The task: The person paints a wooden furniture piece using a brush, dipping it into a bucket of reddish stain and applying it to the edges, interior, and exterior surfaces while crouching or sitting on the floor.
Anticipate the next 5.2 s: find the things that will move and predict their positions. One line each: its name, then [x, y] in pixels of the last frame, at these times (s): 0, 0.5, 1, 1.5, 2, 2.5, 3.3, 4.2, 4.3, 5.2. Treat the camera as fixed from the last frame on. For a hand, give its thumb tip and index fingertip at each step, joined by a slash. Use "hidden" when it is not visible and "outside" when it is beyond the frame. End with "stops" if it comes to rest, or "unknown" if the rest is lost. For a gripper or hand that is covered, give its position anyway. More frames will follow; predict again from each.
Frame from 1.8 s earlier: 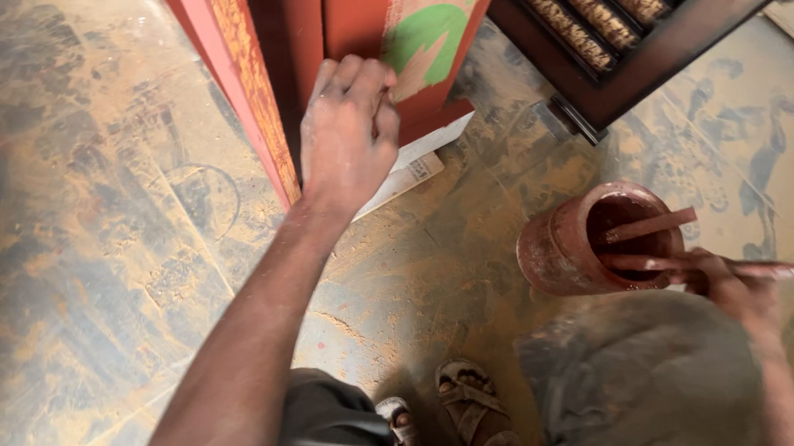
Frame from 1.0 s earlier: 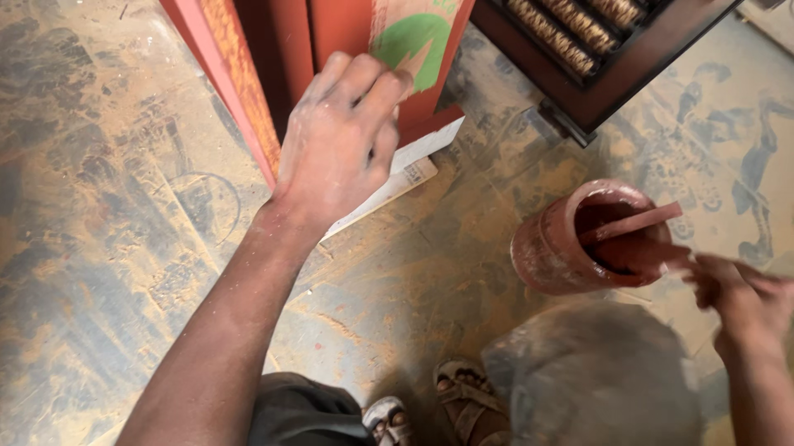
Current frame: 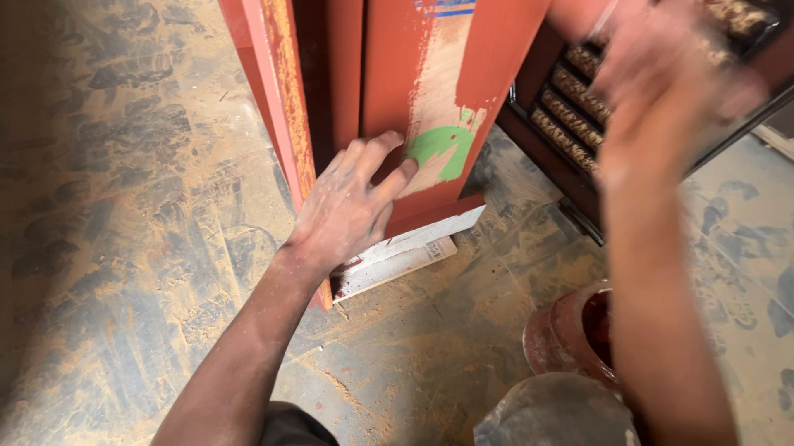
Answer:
paintbrush coated in red stain: [627, 31] [482, 170] [466, 227] outside [462, 210] [485, 93] [435, 235] [416, 236] [412, 249] [500, 331]
left hand: [384, 197]/[411, 164] [384, 193]/[406, 168] [390, 192]/[409, 165] [401, 188]/[422, 152] [372, 188]/[398, 157] [380, 195]/[407, 162] [368, 178]/[401, 154] [360, 183]/[407, 175] [369, 187]/[410, 176] [393, 222]/[425, 204]
right hand: [657, 47]/[636, 73] [525, 167]/[503, 165] [487, 228]/[480, 223] outside [480, 196]/[476, 195] [523, 113]/[510, 94] [443, 234]/[437, 233] [423, 242]/[415, 229] [420, 248]/[412, 242] [536, 313]/[528, 305]

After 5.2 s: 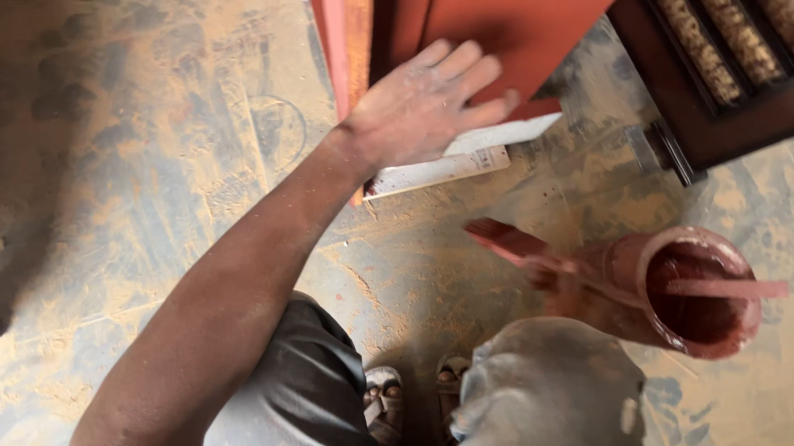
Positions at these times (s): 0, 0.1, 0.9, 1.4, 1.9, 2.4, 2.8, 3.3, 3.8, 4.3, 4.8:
paintbrush coated in red stain: [546, 260] [615, 281] [566, 164] [591, 221] [773, 342] [772, 358] [770, 368] [557, 139] [559, 162] [563, 180] [559, 176]
left hand: [456, 110]/[506, 91] [447, 124]/[493, 105] [457, 137]/[488, 127] [480, 147]/[511, 126] [502, 172]/[537, 158] [485, 178]/[507, 158] [480, 169]/[496, 151] [465, 149]/[495, 140] [466, 152]/[498, 140] [468, 148]/[502, 130] [470, 148]/[504, 130]
right hand: [597, 250]/[587, 238] [646, 271]/[636, 265] [562, 173]/[562, 167] [624, 244]/[609, 227] [793, 348]/[787, 345] outside/[783, 361] outside/[790, 385] [564, 154]/[567, 143] [567, 177]/[566, 167] [574, 182]/[574, 175] [577, 184]/[576, 177]

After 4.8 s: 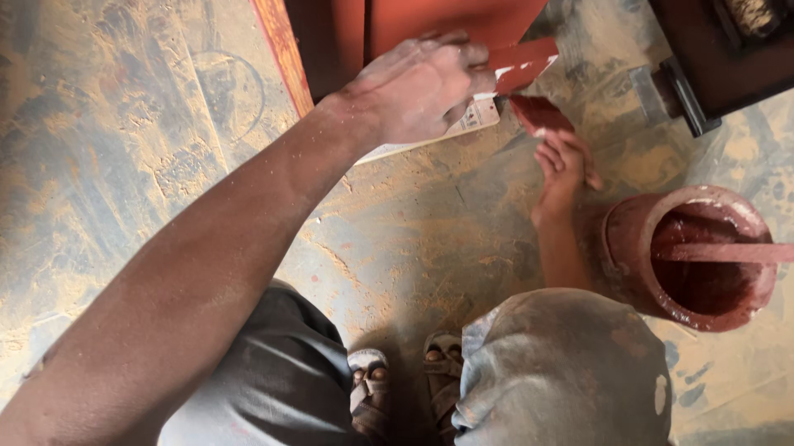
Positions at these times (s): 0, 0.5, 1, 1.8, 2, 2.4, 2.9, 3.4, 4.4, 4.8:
paintbrush coated in red stain: [555, 133] [553, 120] [532, 122] [510, 122] [519, 131] [464, 153] [540, 123] [426, 176] [517, 126] [399, 177]
left hand: [446, 106]/[487, 82] [440, 107]/[482, 84] [444, 106]/[485, 82] [448, 92]/[483, 68] [451, 78]/[482, 57] [440, 94]/[475, 74] [435, 80]/[469, 55] [427, 90]/[462, 61] [425, 80]/[452, 61] [445, 58]/[458, 46]
right hand: [574, 141]/[573, 132] [573, 148]/[570, 132] [546, 146]/[549, 135] [507, 159]/[499, 140] [533, 164]/[526, 142] [486, 171]/[476, 152] [561, 144]/[561, 131] [459, 181]/[445, 174] [515, 152]/[510, 138] [413, 194]/[403, 182]

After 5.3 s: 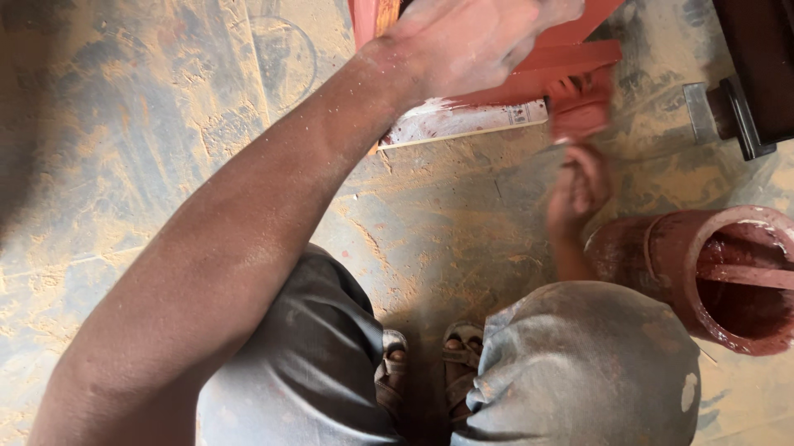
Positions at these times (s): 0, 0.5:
paintbrush coated in red stain: [581, 134] [513, 169]
left hand: [514, 31]/[557, 7] [498, 60]/[536, 37]
right hand: [568, 160]/[564, 143] [514, 200]/[511, 192]

